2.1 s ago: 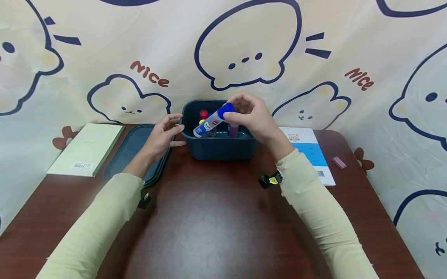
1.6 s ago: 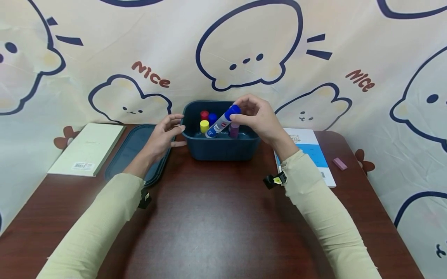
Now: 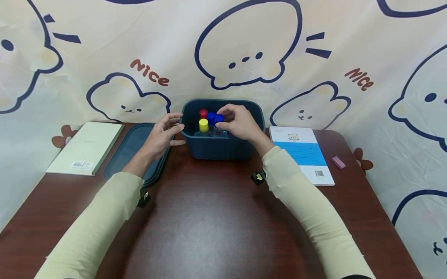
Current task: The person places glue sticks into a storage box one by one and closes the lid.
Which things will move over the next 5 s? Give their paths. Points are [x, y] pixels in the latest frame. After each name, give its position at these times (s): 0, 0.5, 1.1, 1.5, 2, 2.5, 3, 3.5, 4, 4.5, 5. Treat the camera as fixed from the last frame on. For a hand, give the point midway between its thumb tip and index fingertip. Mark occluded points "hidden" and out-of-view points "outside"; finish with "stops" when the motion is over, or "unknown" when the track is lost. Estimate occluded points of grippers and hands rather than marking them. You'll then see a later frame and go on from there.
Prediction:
left hand: [179, 119] [179, 119] [179, 119] [179, 119] [179, 119] [179, 119] [177, 117] [171, 119] [155, 121] [139, 127] [133, 134]
right hand: [212, 119] [211, 121] [210, 123] [210, 125] [211, 123] [211, 122] [213, 118] [219, 115] [232, 114] [244, 114] [254, 112]

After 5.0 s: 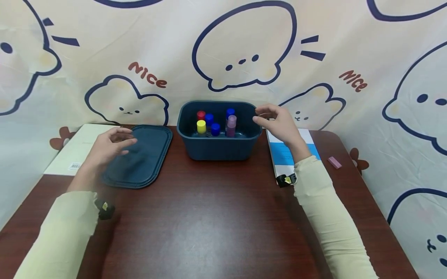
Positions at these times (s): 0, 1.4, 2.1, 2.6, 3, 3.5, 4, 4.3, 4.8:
dark teal storage box lid: [138, 156] [138, 156] [144, 155] [146, 155] [146, 153] [143, 144] [140, 135] [142, 130] [140, 127]
left hand: [131, 135] [112, 148] [114, 154] [117, 154] [116, 151] [112, 142] [108, 133] [108, 128] [105, 124]
right hand: [251, 113] [254, 119] [254, 120] [254, 121] [255, 118] [258, 111] [245, 115] [227, 123] [201, 133]

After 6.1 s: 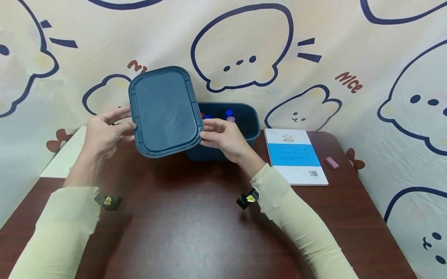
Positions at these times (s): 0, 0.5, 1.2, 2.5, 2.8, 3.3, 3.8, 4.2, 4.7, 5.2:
dark teal storage box lid: [166, 112] [171, 109] [166, 113] [174, 78] [178, 83] [191, 91] [200, 97] [211, 102] [216, 111] [219, 117]
left hand: [129, 114] [127, 101] [119, 86] [116, 64] [123, 69] [138, 75] [152, 87] [163, 97] [168, 107] [173, 113]
right hand: [195, 127] [202, 125] [202, 128] [227, 101] [235, 99] [244, 99] [250, 102] [255, 109] [256, 117] [255, 123]

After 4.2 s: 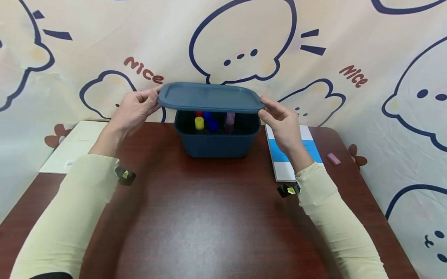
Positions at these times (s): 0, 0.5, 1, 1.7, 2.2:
dark teal storage box lid: [211, 97] [216, 107] [219, 113] stops
left hand: [161, 92] [166, 102] [171, 108] stops
right hand: [256, 104] [257, 113] [256, 119] [253, 125] [252, 127]

